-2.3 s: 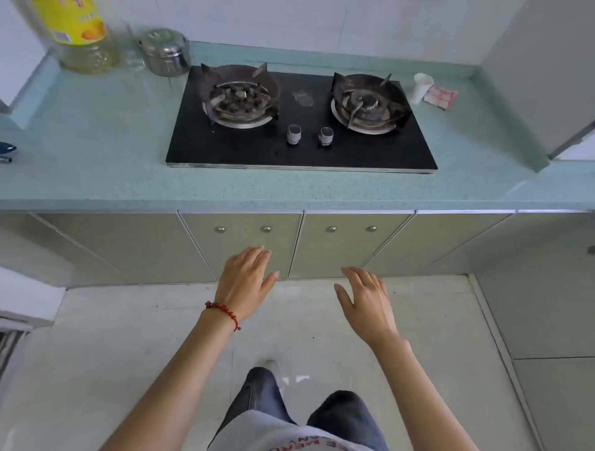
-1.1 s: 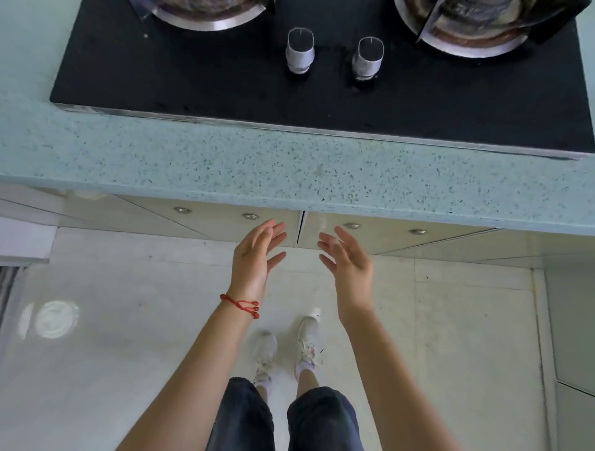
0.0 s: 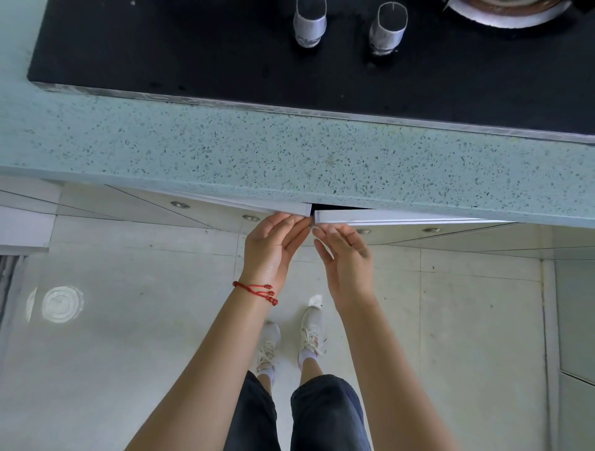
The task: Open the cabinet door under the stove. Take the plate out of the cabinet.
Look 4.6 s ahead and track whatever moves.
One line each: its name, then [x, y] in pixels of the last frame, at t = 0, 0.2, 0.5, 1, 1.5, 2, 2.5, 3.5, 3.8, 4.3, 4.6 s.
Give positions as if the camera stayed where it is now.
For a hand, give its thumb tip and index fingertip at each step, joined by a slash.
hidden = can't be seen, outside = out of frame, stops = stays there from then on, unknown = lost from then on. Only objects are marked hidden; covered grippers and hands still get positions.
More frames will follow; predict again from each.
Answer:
glossy olive cabinet door: [223, 215] [221, 218] [213, 227] [207, 228] [195, 235] [184, 249] [179, 256] [165, 276] [129, 275] stops
glossy olive cabinet door: [390, 231] [396, 233] [403, 244] [411, 257] [414, 266] [419, 276] [432, 290] [439, 297] [476, 308] stops
left hand: [296, 217]/[301, 215] [291, 231]/[294, 235] [290, 251]/[287, 271] [278, 278]/[270, 286] [254, 314]/[247, 317] [216, 356]/[212, 357] [185, 378]/[179, 385] [104, 418]/[110, 416] outside outside/[203, 429] [238, 433]/[231, 391]
right hand: [321, 229]/[332, 228] [326, 240]/[331, 252] [325, 252]/[332, 279] [339, 300]/[348, 323] [355, 332]/[363, 351] [386, 379]/[401, 416] [430, 422]/outside outside outside outside/[329, 441] [329, 438]/[351, 400]

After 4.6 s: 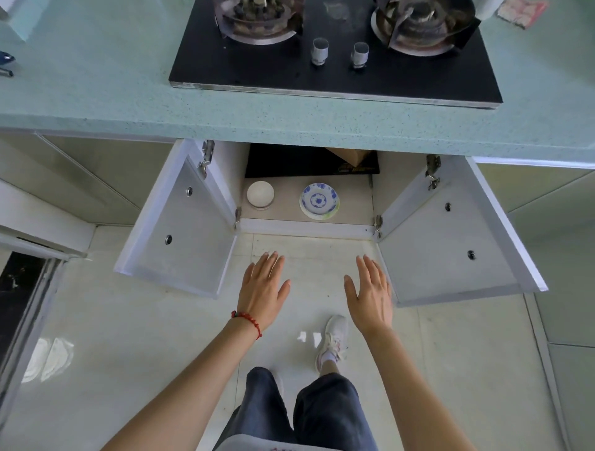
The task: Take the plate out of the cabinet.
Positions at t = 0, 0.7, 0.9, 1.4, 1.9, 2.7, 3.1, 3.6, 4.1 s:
left hand: [286, 279]/[280, 256] [320, 228]/[312, 212] [322, 220]/[315, 205] [316, 209]/[312, 196] [319, 206]/[314, 194] [305, 199]/[299, 194] [302, 199]/[297, 196] [303, 199]/[304, 196] [303, 199]/[303, 195]
right hand: [347, 275]/[359, 256] [373, 222]/[379, 210] [367, 217]/[373, 207] [353, 207]/[358, 198] [343, 206]/[346, 197] [334, 203]/[337, 197] [335, 202]/[338, 199] [336, 200]/[334, 202] [334, 200]/[335, 196]

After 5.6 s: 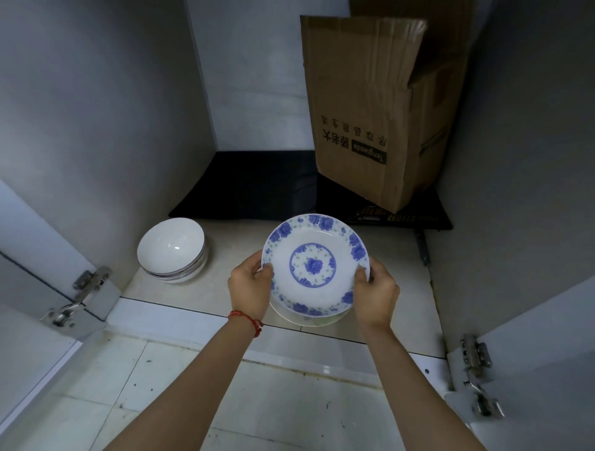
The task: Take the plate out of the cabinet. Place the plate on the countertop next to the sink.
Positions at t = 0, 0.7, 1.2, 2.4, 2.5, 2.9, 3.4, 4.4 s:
blue and white floral plate: [314, 265] [337, 251] [392, 250] hidden hidden hidden hidden hidden
left hand: [266, 263]/[276, 246] [263, 242]/[272, 220] [303, 242]/[316, 207] unknown
right hand: [364, 266]/[357, 256] [406, 256]/[404, 238] [484, 259]/[471, 242] unknown

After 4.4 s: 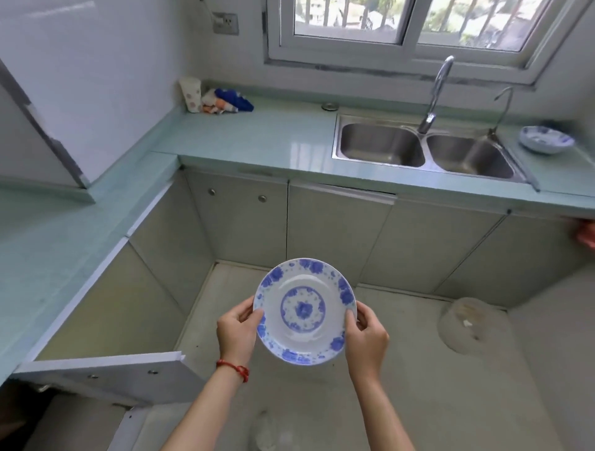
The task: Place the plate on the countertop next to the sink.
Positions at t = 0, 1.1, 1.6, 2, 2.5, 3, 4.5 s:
blue and white floral plate: [304, 311] [321, 198] [332, 164] [318, 149] [305, 136] [303, 136] [300, 126]
left hand: [261, 311]/[259, 295] [292, 196]/[291, 189] [307, 165]/[306, 157] [296, 148]/[293, 145] [285, 134]/[283, 133] [285, 134]/[284, 131] [281, 124]/[279, 124]
right hand: [348, 309]/[346, 301] [351, 197]/[351, 193] [357, 163]/[356, 157] [341, 147]/[341, 145] [325, 135]/[326, 135] [323, 135]/[322, 136] [317, 125]/[321, 127]

